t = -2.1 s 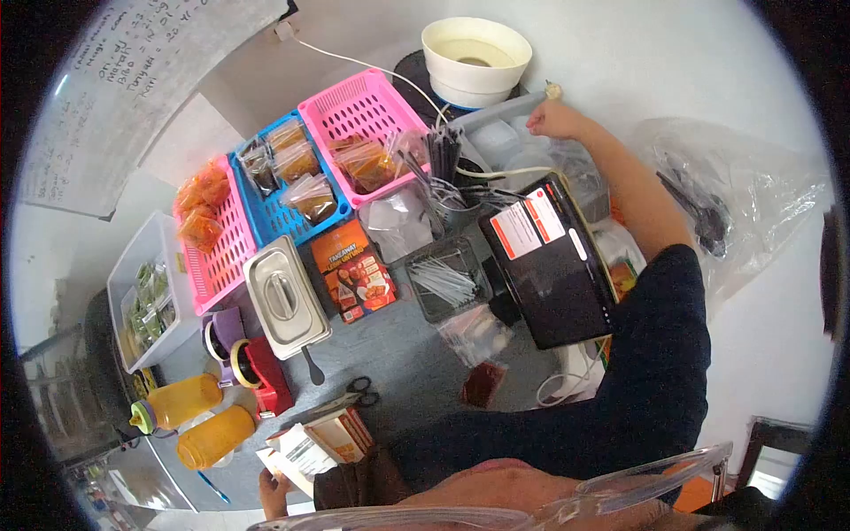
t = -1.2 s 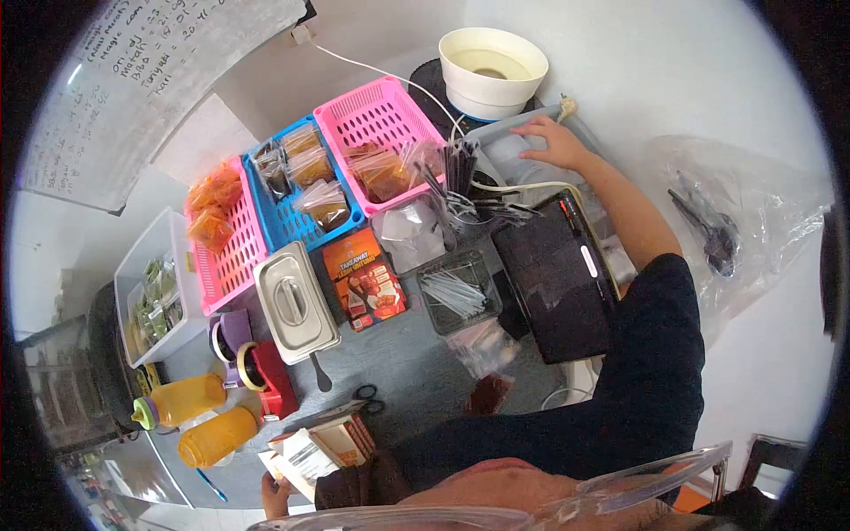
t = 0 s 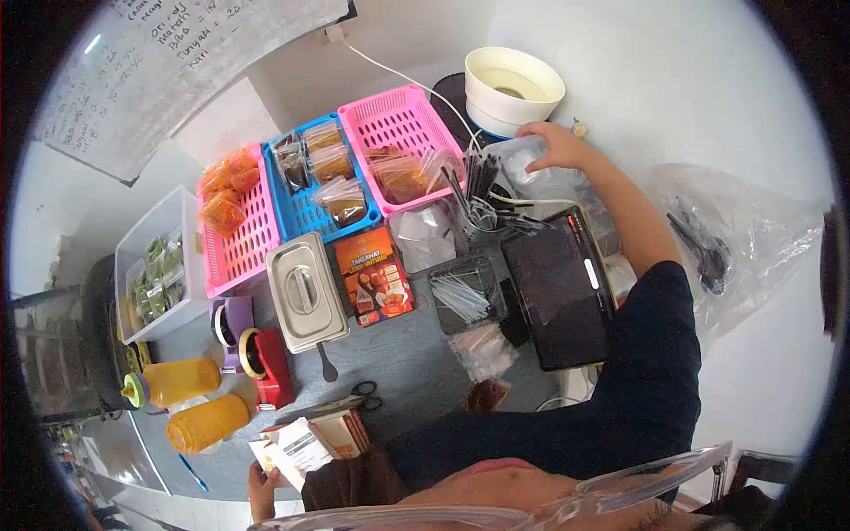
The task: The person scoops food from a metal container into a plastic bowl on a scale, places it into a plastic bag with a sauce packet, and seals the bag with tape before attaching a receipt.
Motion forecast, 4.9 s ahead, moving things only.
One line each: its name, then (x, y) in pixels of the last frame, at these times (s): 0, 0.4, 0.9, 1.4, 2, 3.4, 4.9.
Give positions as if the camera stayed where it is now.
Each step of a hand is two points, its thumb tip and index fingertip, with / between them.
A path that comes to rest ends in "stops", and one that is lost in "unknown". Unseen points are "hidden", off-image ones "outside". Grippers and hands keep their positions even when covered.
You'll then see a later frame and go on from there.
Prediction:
small clear plastic cup: (527, 150) (560, 87) outside outside outside (131, 462) (127, 456)
clear plastic cup lid: hidden (596, 146) outside outside hidden (148, 458) (151, 482)
translucent plastic bowl: hidden (195, 427) (195, 427) (195, 427) (172, 426) (127, 455) (125, 454)
small digital scale: hidden hidden (193, 440) (193, 440) (183, 441) (146, 460) (137, 467)
left hand: (276, 470)/(265, 460) (273, 471)/(261, 457) outside outside outside (126, 479)/(127, 468) (125, 484)/(118, 480)
right hand: (532, 173)/(520, 139) (580, 93)/(575, 82) outside outside (188, 456)/(187, 446) (135, 453)/(137, 447) (149, 482)/(140, 473)

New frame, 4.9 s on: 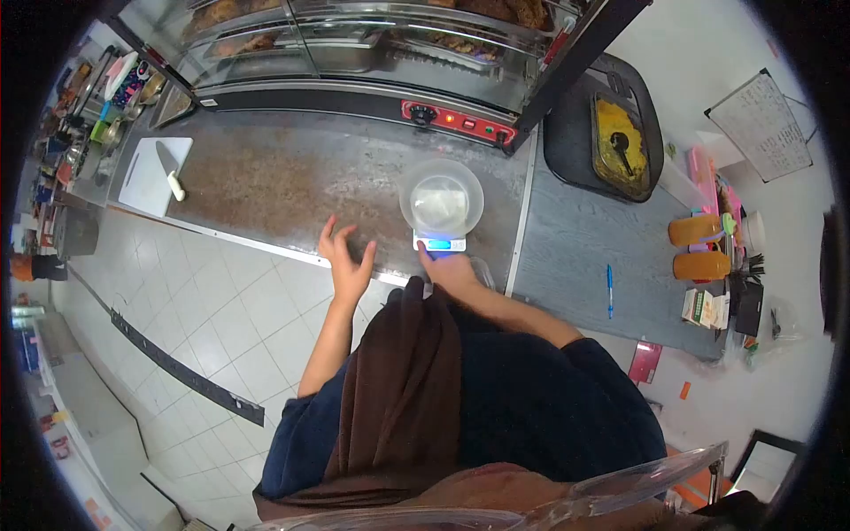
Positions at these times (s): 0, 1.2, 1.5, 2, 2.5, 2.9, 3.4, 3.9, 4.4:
clear plastic cup lid: (481, 273) (389, 93) (375, 90) (392, 87) (394, 107) (404, 134) (453, 114) (429, 207) (425, 279)
sliding glass door with red handle: (418, 40) outside (265, 9) stops
steel food container: (345, 50) (345, 50) (350, 46) (358, 52) (391, 46) (400, 47) (395, 56) (363, 150) (350, 220)
steel container lid: hidden hidden (343, 31) (350, 38) (385, 31) (395, 33) (392, 37) (358, 117) (341, 192)
long black spoon: hidden hidden hidden hidden hidden (418, 70) (398, 78) (358, 183) (350, 265)
left hand: (372, 244)/(352, 227) (363, 350)/(355, 349) (361, 348)/(356, 350) (358, 346)/(356, 352) (349, 180)/(349, 181) (379, 75)/(379, 74) (369, 83)/(372, 81) (329, 187)/(334, 178) (323, 264)/(325, 257)
right hand: (437, 271)/(421, 246) (354, 43)/(367, 13) (374, 44)/(375, 45) (389, 46)/(389, 47) (391, 62)/(402, 66) (398, 77)/(402, 76) (438, 66)/(435, 63) (398, 167)/(400, 160) (383, 242)/(388, 235)

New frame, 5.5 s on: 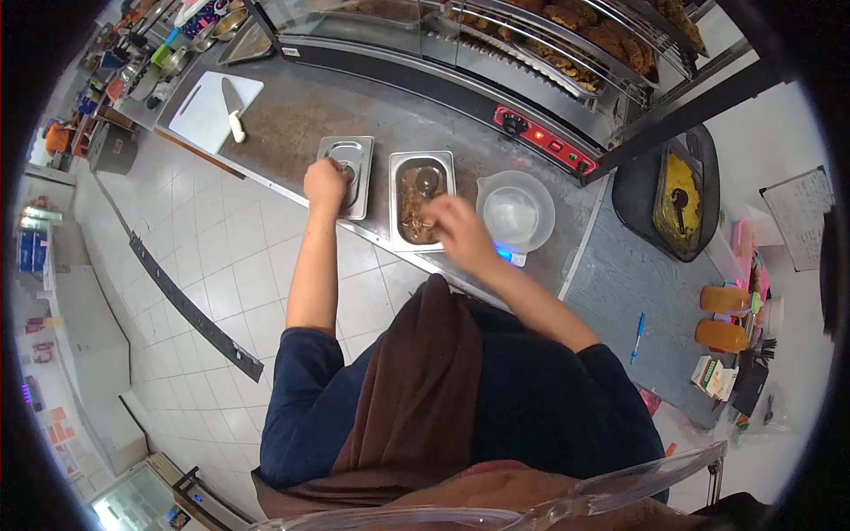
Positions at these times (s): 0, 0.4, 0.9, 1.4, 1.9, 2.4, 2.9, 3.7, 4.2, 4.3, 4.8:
long black spoon: (429, 199) (438, 225) (474, 216) (449, 235) (467, 209) (460, 230) (463, 222) (473, 229) (485, 224) stops
small brown piece of food: hidden hidden hidden hidden hidden hidden hidden (405, 227) (402, 210) (403, 206) (405, 182)
left hand: (344, 175)/(338, 172) (370, 203)/(367, 201) (393, 255)/(388, 242) (393, 254)/(387, 245) (394, 255)/(388, 246) (394, 255)/(387, 246) (394, 256)/(387, 246) (399, 233)/(399, 225) (398, 216)/(395, 210) (397, 212)/(394, 206) (382, 188)/(381, 184)
right hand: (434, 227)/(429, 220) (445, 246)/(441, 238) (480, 214)/(469, 213) (447, 235)/(442, 231) (491, 200)/(480, 201) (459, 230)/(456, 227) (469, 214)/(462, 215) (495, 224)/(483, 222) (506, 219)/(495, 215) stops

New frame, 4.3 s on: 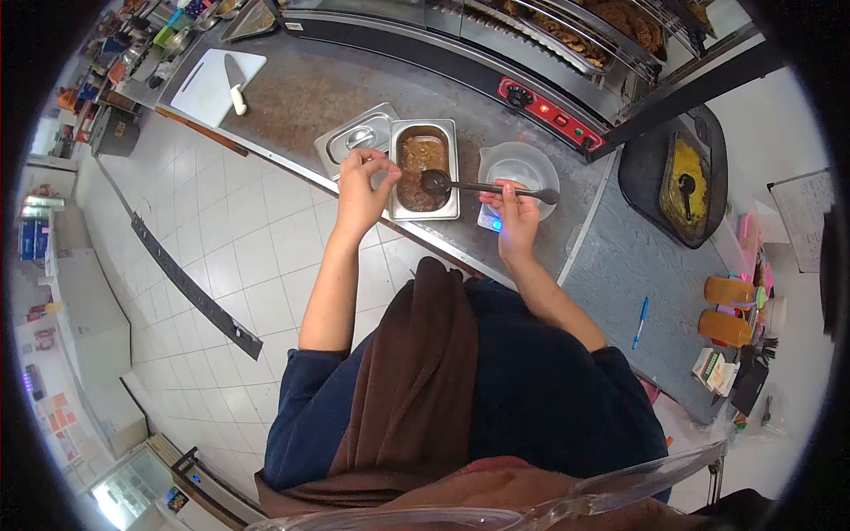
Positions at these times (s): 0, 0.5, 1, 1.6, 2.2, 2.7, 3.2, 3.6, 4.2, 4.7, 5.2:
long black spoon: (487, 189) (485, 187) (482, 184) (499, 186) (480, 165) (452, 182) (467, 178) (442, 211) (476, 200) (483, 188) (462, 198)
small brown piece of food: (402, 170) (403, 138) (342, 260) outside hidden hidden hidden hidden hidden hidden hidden
left hand: (396, 176)/(393, 170) (379, 144)/(379, 140) (267, 276)/(291, 243) outside (340, 223)/(334, 178) (402, 230)/(384, 200) (398, 222)/(382, 194) (399, 223)/(381, 193) (402, 226)/(380, 195) (386, 231)/(357, 201) (397, 225)/(378, 197)
right hand: (507, 185)/(497, 181) (506, 184)/(498, 182) (506, 181)/(495, 179) (505, 181)/(497, 178) (498, 164)/(490, 160) (453, 186)/(451, 185) (479, 167)/(468, 170) (436, 217)/(430, 214) (496, 200)/(484, 198) (508, 190)/(494, 187) (466, 194)/(458, 193)

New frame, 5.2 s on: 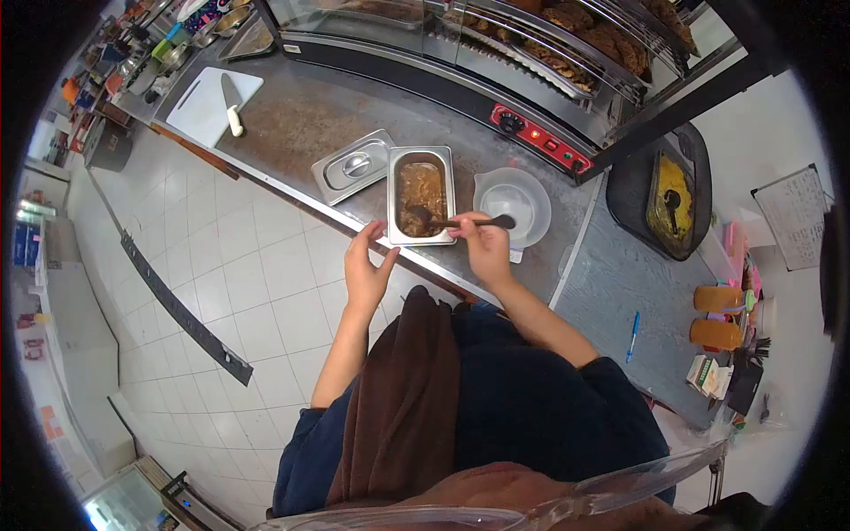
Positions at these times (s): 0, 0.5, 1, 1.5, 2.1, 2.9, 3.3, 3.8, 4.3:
long black spoon: (461, 223) (448, 232) (466, 222) (472, 215) (503, 185) (542, 235) (501, 200) (449, 218) (460, 238)
left hand: (396, 250)/(378, 223) (396, 247)/(377, 221) (398, 249)/(377, 220) (398, 251)/(369, 220) (380, 243)/(350, 217) (389, 243)/(365, 216) (400, 249)/(378, 218) stops
right hand: (465, 220)/(456, 218) (449, 235)/(443, 237) (490, 221)/(477, 221) (496, 216)/(484, 215) (540, 197)/(528, 195) (549, 244)/(546, 237) (515, 200)/(505, 200) (454, 214)/(445, 216) (460, 241)/(455, 240)

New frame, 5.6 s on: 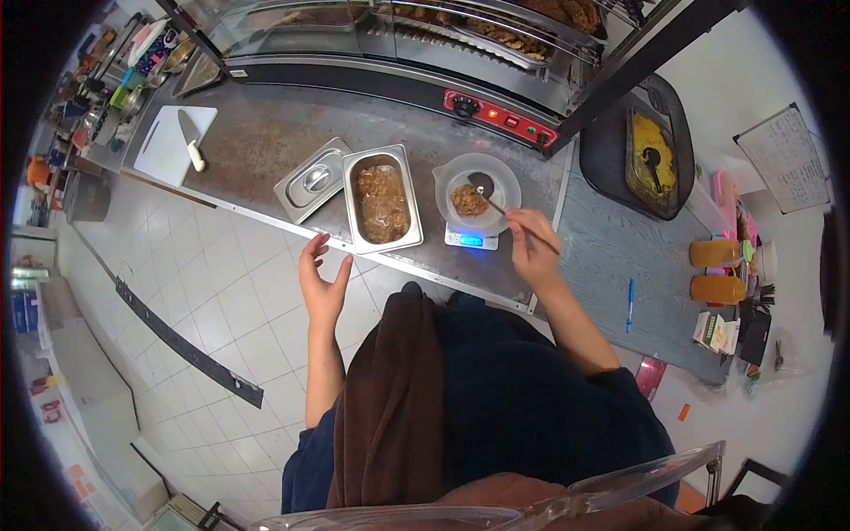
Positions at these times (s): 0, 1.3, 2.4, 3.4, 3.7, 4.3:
long black spoon: (511, 215) (405, 253) (518, 189) (534, 201) (534, 199) (492, 228)
left hand: (347, 260)/(320, 237) (366, 257)/(341, 229) (343, 258)/(313, 237) stops
right hand: (516, 219)/(514, 214) (409, 265)/(401, 259) (553, 191)/(539, 188) (564, 207)/(553, 205) (567, 207)/(556, 205) (499, 238)/(497, 233)

